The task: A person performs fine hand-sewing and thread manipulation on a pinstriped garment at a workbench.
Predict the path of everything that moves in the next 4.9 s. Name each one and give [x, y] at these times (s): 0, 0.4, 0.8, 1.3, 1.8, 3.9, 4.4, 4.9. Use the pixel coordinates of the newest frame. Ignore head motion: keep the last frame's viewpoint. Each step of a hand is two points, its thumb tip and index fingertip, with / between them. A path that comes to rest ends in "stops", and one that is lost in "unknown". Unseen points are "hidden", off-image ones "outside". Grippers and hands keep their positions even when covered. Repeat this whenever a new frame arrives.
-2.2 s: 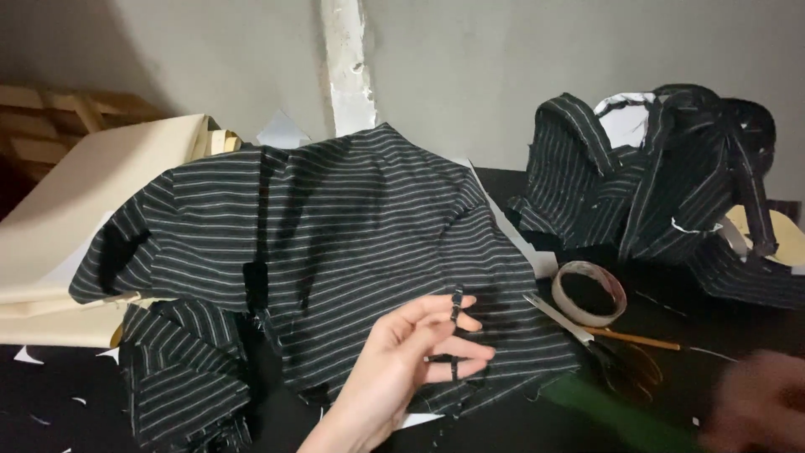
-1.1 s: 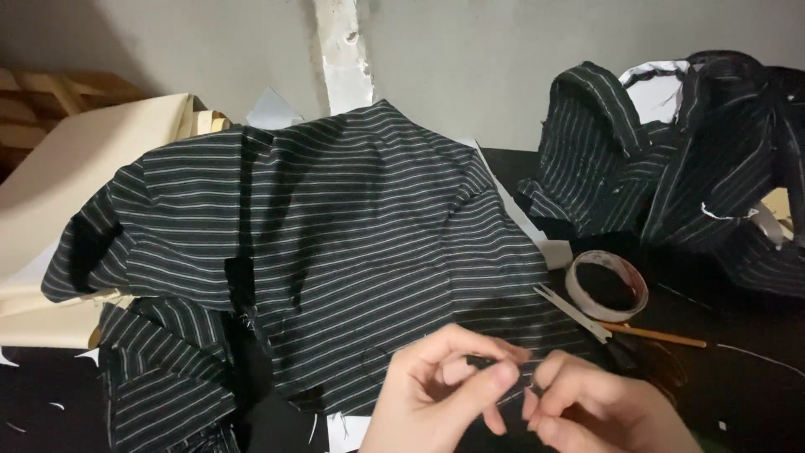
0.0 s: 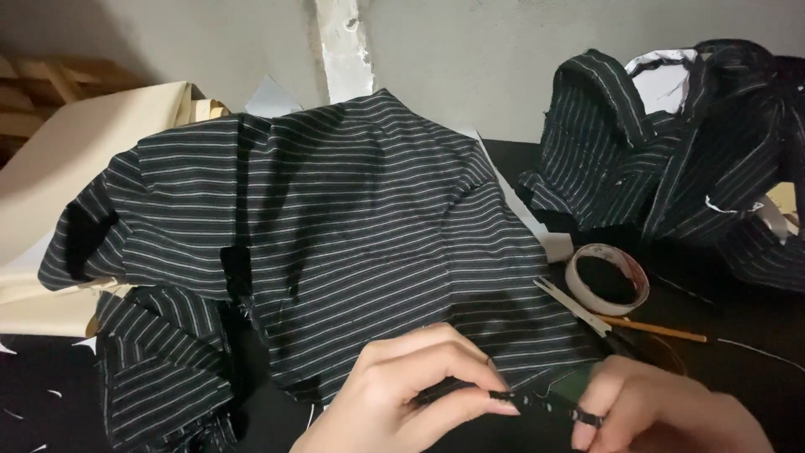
narrow pinstriped fabric strip: [543, 403] [543, 391] [534, 396] [541, 406] [535, 398] [537, 367] [550, 399] [558, 411]
left hand: [504, 409]/[508, 386] [513, 438]/[498, 345] [518, 404]/[513, 378] [513, 418]/[513, 398] [514, 408]/[488, 412] [503, 371]/[497, 333] [536, 411]/[515, 357] [540, 414]/[525, 364]
right hand: [604, 441]/outside [582, 443]/[575, 452] [564, 435]/outside [604, 434]/[560, 421] [559, 419]/[552, 419] unknown

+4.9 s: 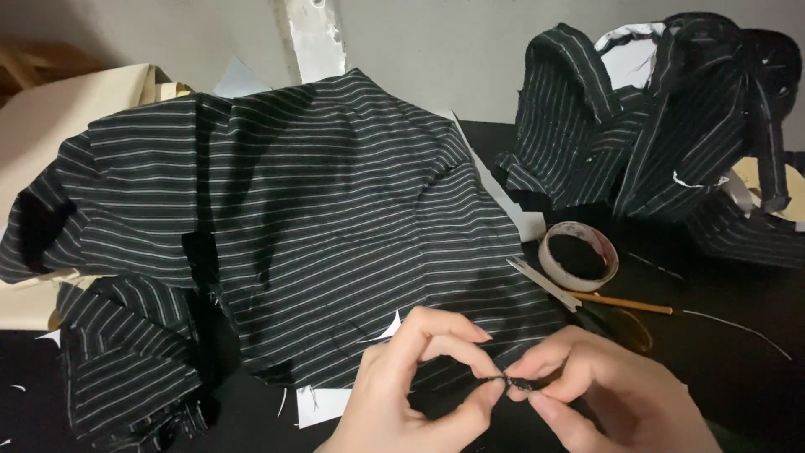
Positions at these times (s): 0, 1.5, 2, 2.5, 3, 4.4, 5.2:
narrow pinstriped fabric strip: [516, 383] [494, 346] [505, 355] [522, 377] [542, 399] [552, 378] [530, 384]
sewing needle with black thread: hidden [506, 372] [517, 392] [496, 344] [533, 322] [536, 345] [752, 233]
left hand: [498, 386]/[482, 338] [482, 353]/[459, 358] [491, 363]/[468, 365] [507, 387]/[490, 384] [515, 397]/[498, 380] [468, 347]/[457, 340] [486, 375]/[472, 364]
right hand: [528, 395]/[541, 422] [514, 393]/[492, 359] [524, 412]/[505, 373] [533, 383]/[542, 382] [554, 302]/[536, 313] [567, 322]/[567, 349] [791, 211]/[748, 223]

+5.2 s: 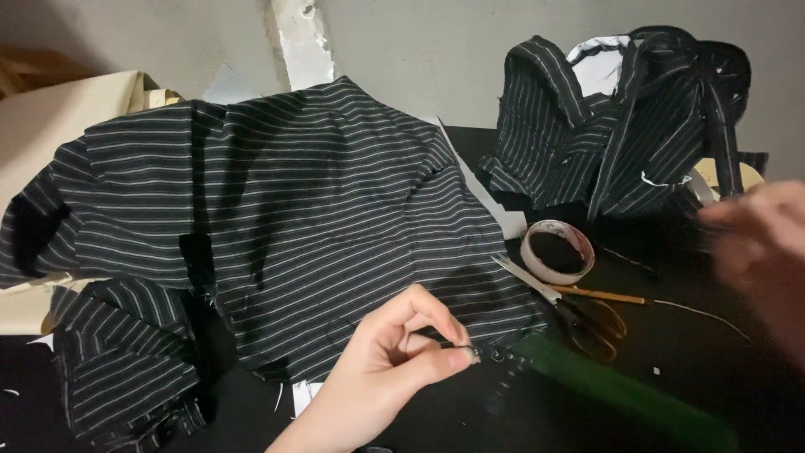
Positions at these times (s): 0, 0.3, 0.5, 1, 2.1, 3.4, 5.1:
narrow pinstriped fabric strip: [506, 360] [494, 361] [494, 358] [499, 340] [510, 339] [493, 310] [487, 344]
sewing needle with black thread: [704, 225] [657, 255] [622, 277] [516, 342] [528, 353] [523, 309] hidden
left hand: [467, 355]/[454, 344] [469, 354]/[455, 346] [468, 348]/[454, 342] [477, 342]/[463, 340] [439, 304]/[429, 307] [453, 312]/[442, 316] [449, 340]/[448, 335]
right hand: [736, 205]/[702, 217] [772, 268]/[734, 269] [606, 361]/[594, 371] [523, 351]/[513, 340] [544, 345]/[545, 364] [528, 326]/[542, 324] unknown

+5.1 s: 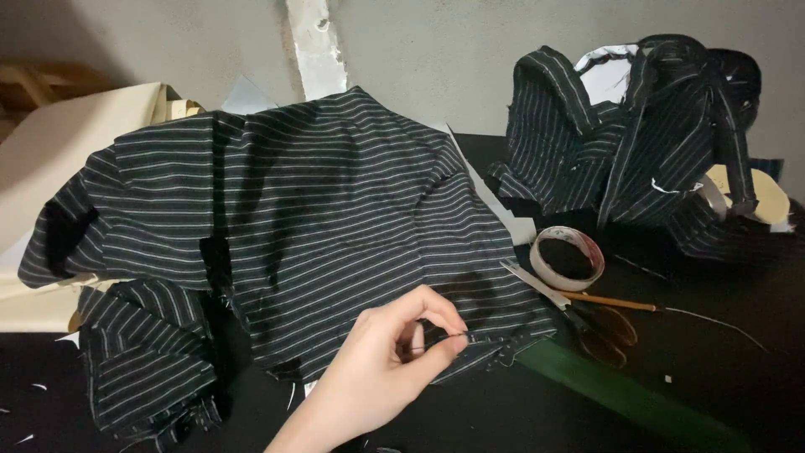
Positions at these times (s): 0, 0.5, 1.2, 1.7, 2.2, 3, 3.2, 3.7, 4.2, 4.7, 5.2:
narrow pinstriped fabric strip: [501, 347] [498, 342] [508, 377] [512, 392] [521, 405] [511, 382] [509, 384] [507, 391] [510, 395] [503, 390] [485, 401]
sewing needle with black thread: hidden hidden [530, 388] [528, 392] [552, 381] [543, 368] [554, 360] [567, 350] [565, 356] [559, 369] [559, 374]
left hand: [463, 343]/[462, 338] [467, 340]/[463, 333] [478, 362]/[478, 347] [485, 377]/[484, 363] [496, 396]/[497, 373] [502, 407]/[501, 396] [503, 408]/[498, 408] [498, 398]/[492, 406] [505, 403]/[514, 417] [510, 404]/[515, 425] [500, 377]/[526, 409]

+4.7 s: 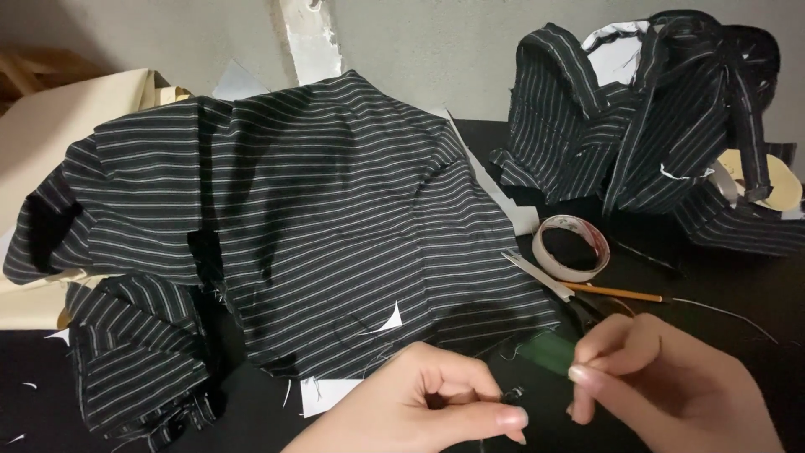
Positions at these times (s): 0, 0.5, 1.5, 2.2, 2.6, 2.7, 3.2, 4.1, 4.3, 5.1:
narrow pinstriped fabric strip: [512, 400] [492, 410] [512, 384] [540, 398] [538, 386] [534, 382] [508, 354] [492, 360] [484, 353] [474, 340]
sewing needle with black thread: [570, 371] [569, 377] [554, 389] [542, 363] [561, 322] [553, 317] [543, 295] [568, 248] [579, 238] [619, 213]
left hand: [520, 415]/[526, 438] [508, 384]/[537, 418] [521, 396]/[544, 431] [545, 405]/[579, 418] [529, 390]/[552, 385] [525, 381]/[542, 391] [504, 353]/[504, 364] [481, 360]/[479, 371] [467, 350]/[469, 359] [453, 330]/[454, 345]
right hand: [582, 380]/[612, 396] [583, 383]/[607, 399] [562, 393]/[588, 415] [555, 371]/[573, 383] [582, 328]/[567, 336] [575, 328]/[554, 329] [555, 300]/[547, 310] [571, 260]/[586, 276] [583, 249]/[596, 259] [620, 223]/[636, 232]

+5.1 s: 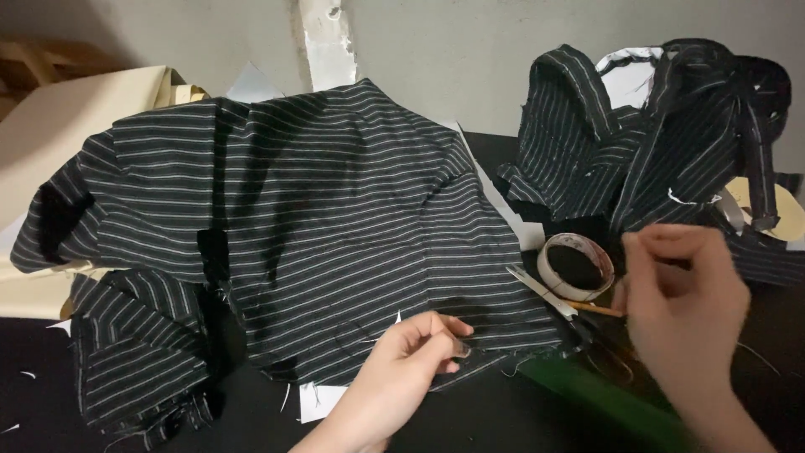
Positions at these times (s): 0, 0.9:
narrow pinstriped fabric strip: [475, 352] [494, 357]
sewing needle with black thread: [625, 234] [662, 229]
left hand: [454, 341]/[455, 356] [474, 340]/[464, 361]
right hand: [626, 244]/[642, 254] [671, 232]/[691, 234]

